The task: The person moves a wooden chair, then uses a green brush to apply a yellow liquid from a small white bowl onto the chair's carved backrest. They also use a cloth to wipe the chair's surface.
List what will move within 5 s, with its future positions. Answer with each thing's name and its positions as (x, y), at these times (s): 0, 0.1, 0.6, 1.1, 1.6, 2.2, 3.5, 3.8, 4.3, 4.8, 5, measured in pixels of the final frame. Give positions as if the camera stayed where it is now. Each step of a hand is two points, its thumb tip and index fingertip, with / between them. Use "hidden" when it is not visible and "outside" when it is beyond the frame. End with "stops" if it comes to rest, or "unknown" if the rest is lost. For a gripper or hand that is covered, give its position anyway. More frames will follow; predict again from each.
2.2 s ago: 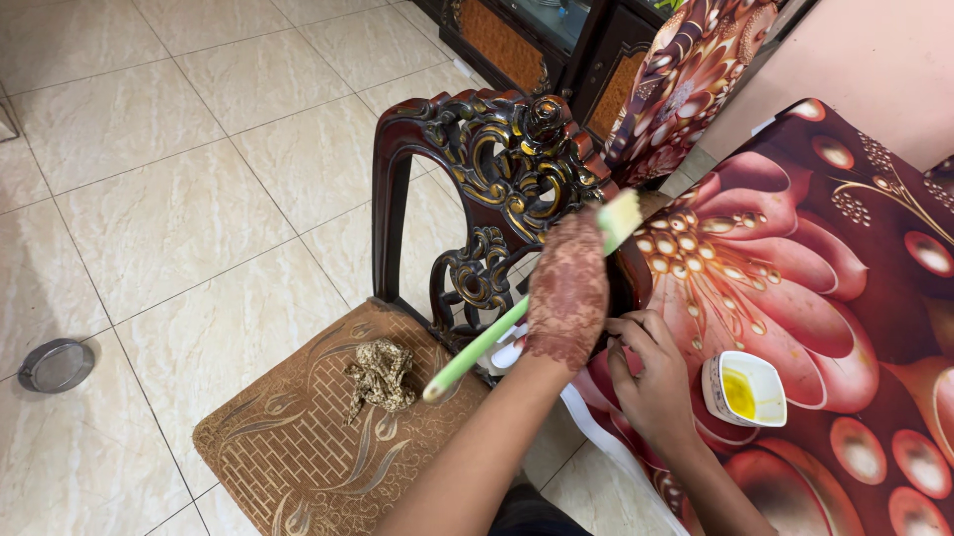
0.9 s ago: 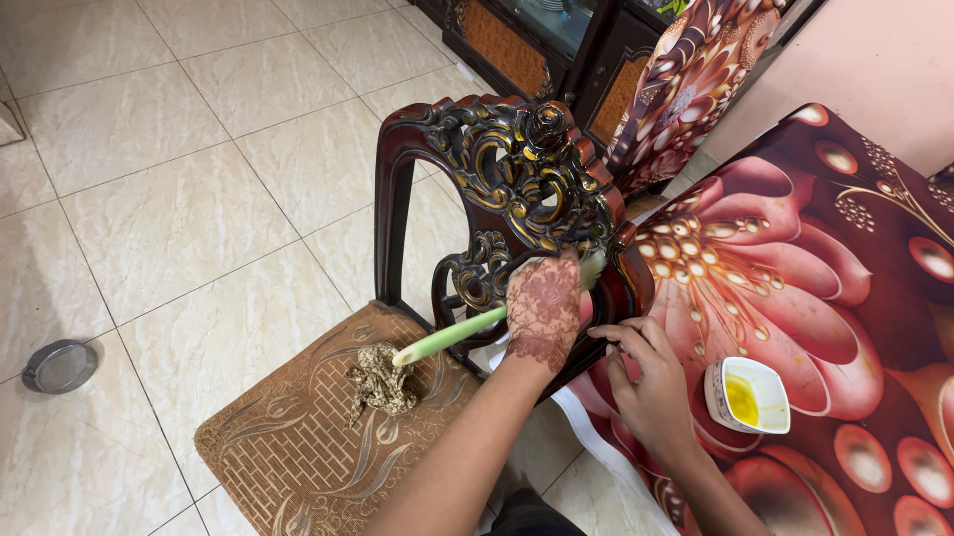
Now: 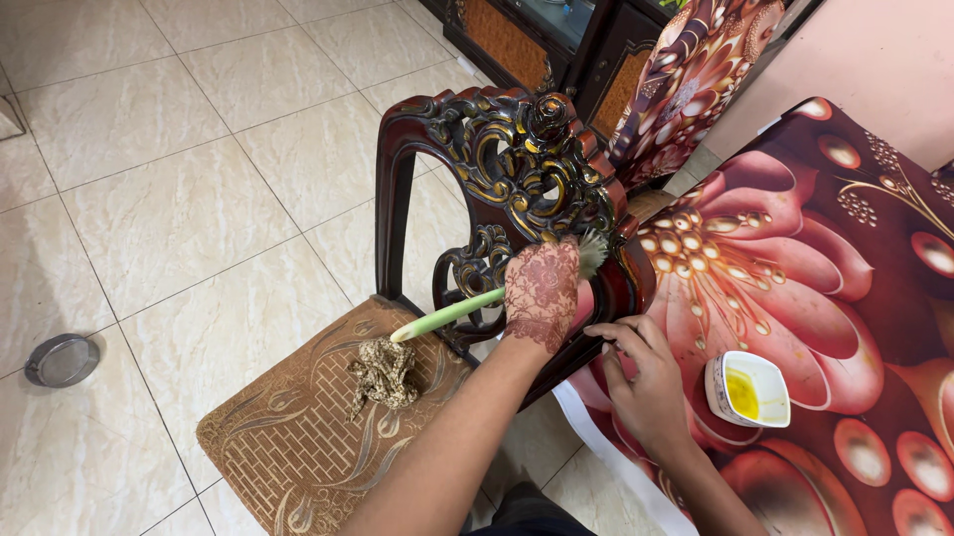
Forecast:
green silicone brush: (498, 295) (504, 297) (503, 307) (516, 293) (498, 315) (497, 312) (509, 299) (499, 316) (501, 307) (503, 309) (511, 318)
left hand: (568, 266)/(571, 248) (573, 269)/(578, 249) (576, 280)/(576, 257) (596, 247)/(602, 215) (567, 285)/(570, 256) (568, 276)/(568, 259) (589, 240)/(587, 222) (582, 290)/(573, 268) (580, 253)/(577, 239) (583, 258)/(579, 241) (589, 248)/(583, 234)
right hand: (607, 352)/(592, 329) (605, 353)/(592, 332) (604, 354)/(591, 333) (604, 354)/(594, 332) (605, 355)/(592, 332) (604, 354)/(592, 331) (607, 355)/(593, 330) (604, 350)/(592, 328) (605, 332)/(594, 313) (606, 336)/(594, 317) (613, 329)/(618, 278)

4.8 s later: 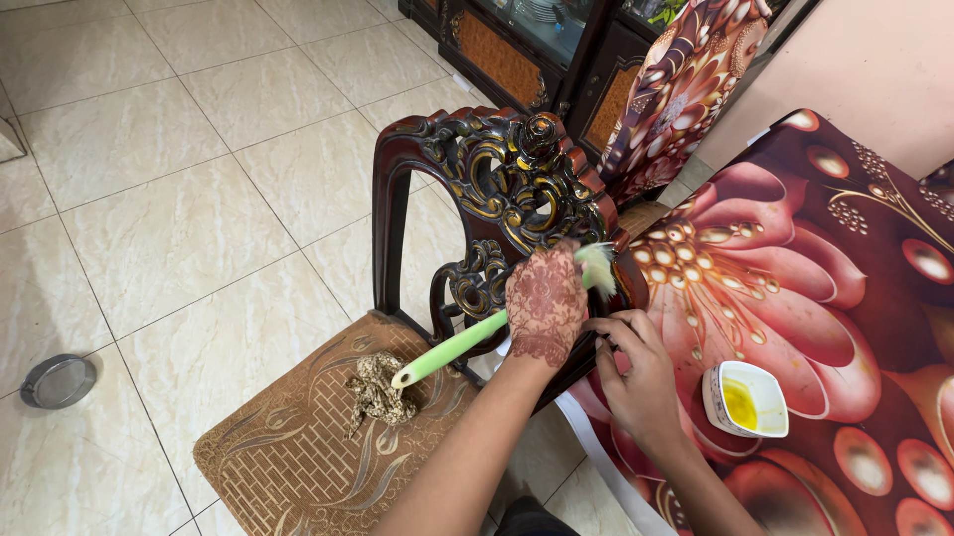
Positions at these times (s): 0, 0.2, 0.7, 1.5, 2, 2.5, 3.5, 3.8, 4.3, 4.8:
green silicone brush: (499, 319) (508, 328) (604, 368) (885, 391) (820, 369) (879, 403) (863, 384) (867, 395) (912, 410) (811, 378)
left hand: (578, 268)/(574, 251) (584, 258)/(578, 245) (654, 321)/(650, 316) (609, 329)/(620, 321) (607, 328)/(619, 317) (603, 328)/(618, 317) (596, 330)/(607, 321) (593, 331)/(607, 323) (599, 334)/(613, 324) (662, 358)/(649, 296)
right hand: (601, 346)/(589, 326) (608, 338)/(612, 288) (648, 337)/(655, 309) (790, 396)/(794, 392) (746, 402)/(755, 397) (778, 401)/(783, 406) (779, 385)/(776, 404) (777, 388)/(774, 400) (834, 413)/(843, 440) (676, 331)/(692, 303)

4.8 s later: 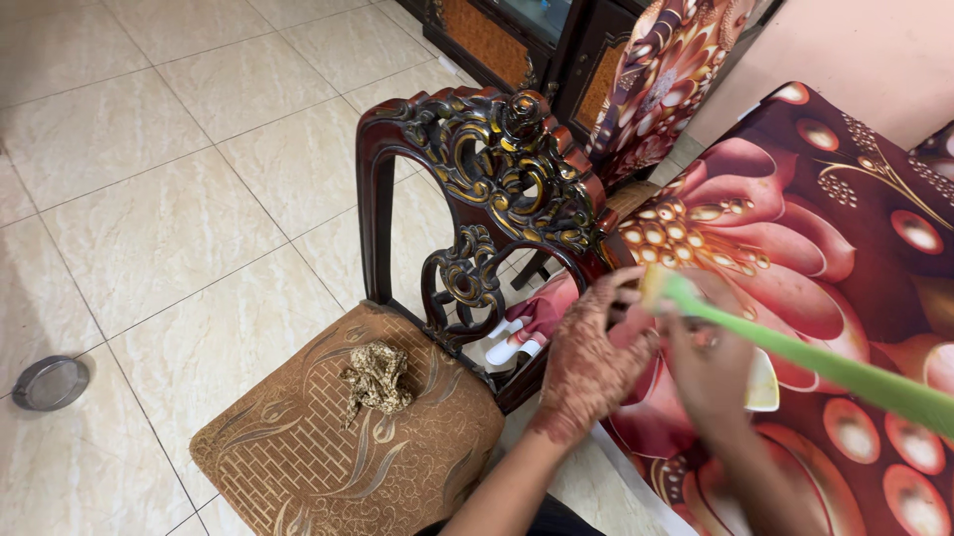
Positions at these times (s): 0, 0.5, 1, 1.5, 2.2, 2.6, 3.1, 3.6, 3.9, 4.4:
green silicone brush: (797, 353) (455, 287) (474, 265) (494, 285) (502, 273) (477, 272) (474, 232) (466, 234) (472, 243) (480, 238)
left hand: (651, 338)/(637, 278) (535, 280)/(526, 263) (546, 260)/(540, 247) (560, 258)/(553, 249) (571, 247)/(564, 238) (522, 244)/(513, 241) (535, 196)/(533, 198) (536, 212)/(539, 218) (529, 212)/(531, 221) (538, 197)/(538, 197)
right hand: (665, 312)/(681, 284) (539, 295)/(530, 251) (594, 346)/(596, 297) (580, 345)/(583, 302) (573, 346)/(575, 305) stops

